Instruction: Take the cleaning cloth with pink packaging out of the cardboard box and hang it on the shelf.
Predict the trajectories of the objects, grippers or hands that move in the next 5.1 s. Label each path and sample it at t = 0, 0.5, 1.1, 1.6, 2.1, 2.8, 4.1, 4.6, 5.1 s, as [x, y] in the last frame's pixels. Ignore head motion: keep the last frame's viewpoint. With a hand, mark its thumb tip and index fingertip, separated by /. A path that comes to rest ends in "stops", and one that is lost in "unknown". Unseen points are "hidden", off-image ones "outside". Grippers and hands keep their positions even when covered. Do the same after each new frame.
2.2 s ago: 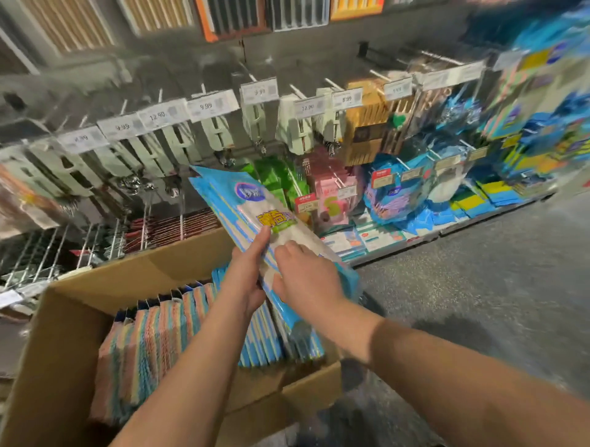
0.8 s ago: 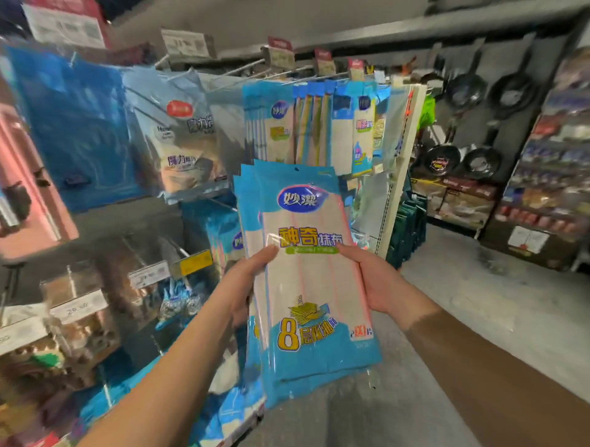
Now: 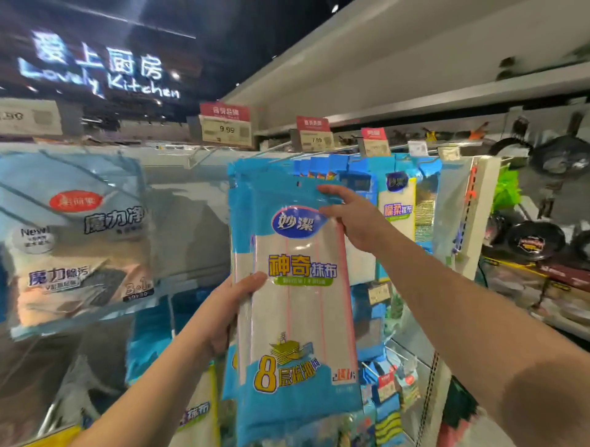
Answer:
blue cleaning cloth pack: [300, 295] [323, 244] [323, 240] [301, 228] [275, 222] [281, 171] hidden hidden hidden
blue cleaning cloth pack: hidden hidden hidden [264, 262] [227, 271] [269, 275] [317, 236] [307, 233] [279, 223]
blue cleaning cloth pack: hidden hidden hidden hidden hidden hidden [269, 280] [264, 268] [226, 252]
left hand: [266, 275]/[273, 270] [290, 232]/[296, 231] [290, 221]/[296, 224] [264, 230]/[269, 231] [213, 253]/[216, 251] [263, 255]/[253, 253] [291, 244]/[289, 249] [278, 243]/[278, 244] [219, 247]/[216, 247]
right hand: [320, 211]/[316, 190] [327, 171]/[323, 148] [319, 168]/[319, 150] [304, 211]/[316, 190] [280, 214]/[295, 189] [282, 194]/[295, 187] [316, 164]/[317, 148] [311, 234]/[323, 206] [277, 227]/[295, 202]

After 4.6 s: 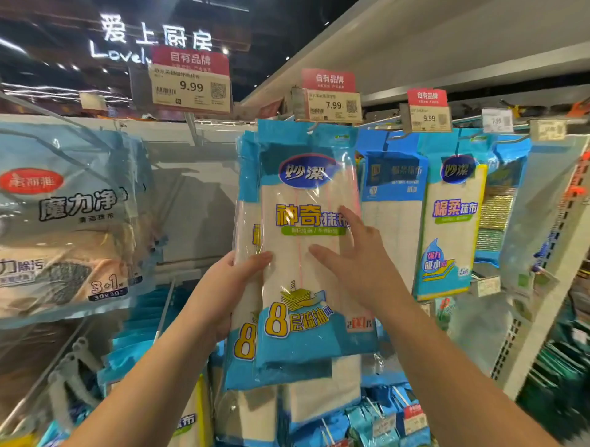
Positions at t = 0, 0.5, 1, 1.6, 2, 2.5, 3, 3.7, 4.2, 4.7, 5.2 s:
blue cleaning cloth pack: [311, 241] [288, 219] [278, 211] hidden hidden hidden hidden hidden hidden hidden hidden
blue cleaning cloth pack: [247, 286] [203, 257] [209, 259] [256, 247] [295, 240] [300, 235] [313, 235] [297, 224] [280, 216] [278, 204] [267, 210]
red and white 7.99 price tag: [332, 97] [332, 97] [332, 97] [331, 97] [331, 82] [330, 81] [330, 83] [332, 97] stops
left hand: [269, 254]/[272, 252] [193, 252]/[190, 251] [196, 255]/[198, 252] [246, 252]/[243, 244] [282, 249]/[278, 238] [280, 244]/[284, 232] [291, 241]/[295, 231] [281, 223]/[286, 218] [267, 224]/[236, 219] [270, 224]/[257, 231] [248, 248]/[225, 246]
right hand: [314, 244]/[339, 204] [284, 225]/[312, 194] [283, 230]/[300, 194] [335, 147]/[334, 115] [350, 123]/[348, 85] [350, 120]/[349, 85] [354, 118]/[352, 84] [329, 206]/[333, 187] [291, 249]/[311, 223] [286, 240]/[303, 223] [283, 275]/[296, 258]

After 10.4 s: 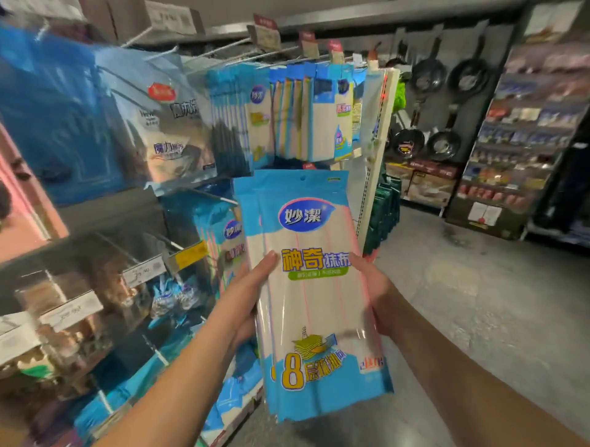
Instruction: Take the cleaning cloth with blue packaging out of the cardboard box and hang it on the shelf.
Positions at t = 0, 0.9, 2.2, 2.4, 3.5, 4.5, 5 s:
blue cleaning cloth pack: [318, 290] [318, 167] [309, 129] [306, 127] [257, 123] hidden hidden
blue cleaning cloth pack: hidden hidden hidden hidden [265, 140] [303, 133] [304, 124]
left hand: [277, 258]/[283, 251] [309, 138]/[303, 143] [298, 96]/[291, 106] [299, 97]/[290, 107] [255, 120]/[247, 126] [298, 112]/[286, 121] [301, 116]/[289, 117]
right hand: [344, 259]/[326, 261] [331, 105]/[329, 99] [307, 68]/[306, 59] [306, 73]/[304, 61] [266, 106]/[269, 94] [307, 71]/[310, 71] [317, 65]/[311, 54]

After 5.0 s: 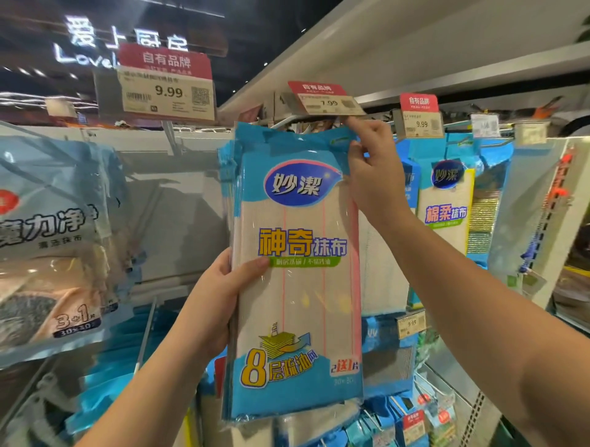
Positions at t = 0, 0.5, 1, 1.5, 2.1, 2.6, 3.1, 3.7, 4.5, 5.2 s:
blue cleaning cloth pack: [298, 269] [303, 261] [306, 258] [311, 265] [319, 271] [293, 247] [281, 230] [277, 221] hidden hidden
blue cleaning cloth pack: hidden hidden hidden hidden hidden hidden [189, 269] [210, 274] [299, 248] [296, 244]
red and white 7.99 price tag: [324, 100] [325, 99] [320, 102] [324, 102] [324, 102] [324, 102] [324, 102] [324, 102] [322, 85] [324, 102]
left hand: [274, 260]/[267, 250] [277, 255]/[273, 244] [277, 251]/[275, 240] [277, 249]/[277, 245] [280, 249]/[285, 246] [268, 235]/[267, 232] [170, 240]/[170, 248] [187, 248]/[190, 250] [277, 227]/[280, 224] [272, 222]/[275, 223]
right hand: [355, 144]/[342, 121] [364, 136]/[347, 120] [359, 137]/[342, 122] [354, 143]/[336, 132] [353, 138]/[335, 125] [306, 209]/[325, 185] [285, 223]/[308, 195] [283, 220]/[300, 193] [339, 135]/[327, 118] [323, 201]/[330, 171]

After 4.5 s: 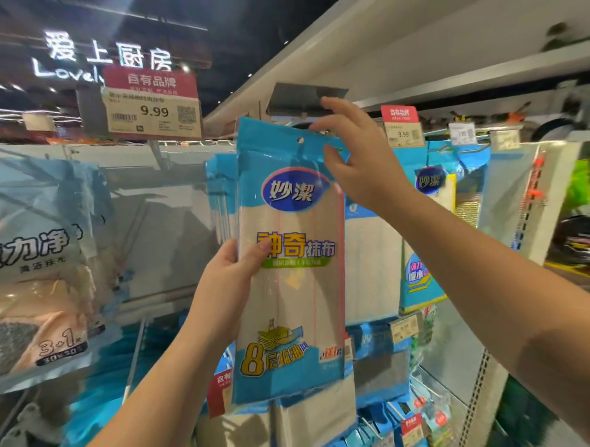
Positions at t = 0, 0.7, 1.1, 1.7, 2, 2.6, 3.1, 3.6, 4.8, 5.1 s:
blue cleaning cloth pack: [290, 260] [288, 255] [274, 244] [261, 234] [265, 240] [265, 240] hidden hidden hidden hidden
red and white 7.99 price tag: [307, 100] [309, 116] [309, 116] [309, 116] [309, 116] hidden hidden hidden hidden hidden
left hand: [267, 240]/[270, 236] [263, 235]/[265, 235] [256, 236]/[247, 237] [239, 253]/[234, 248] [217, 291]/[202, 289] unknown
right hand: [325, 148]/[312, 131] [312, 212]/[318, 182] [282, 267]/[308, 230] [269, 264]/[296, 234] [272, 297]/[295, 272] unknown

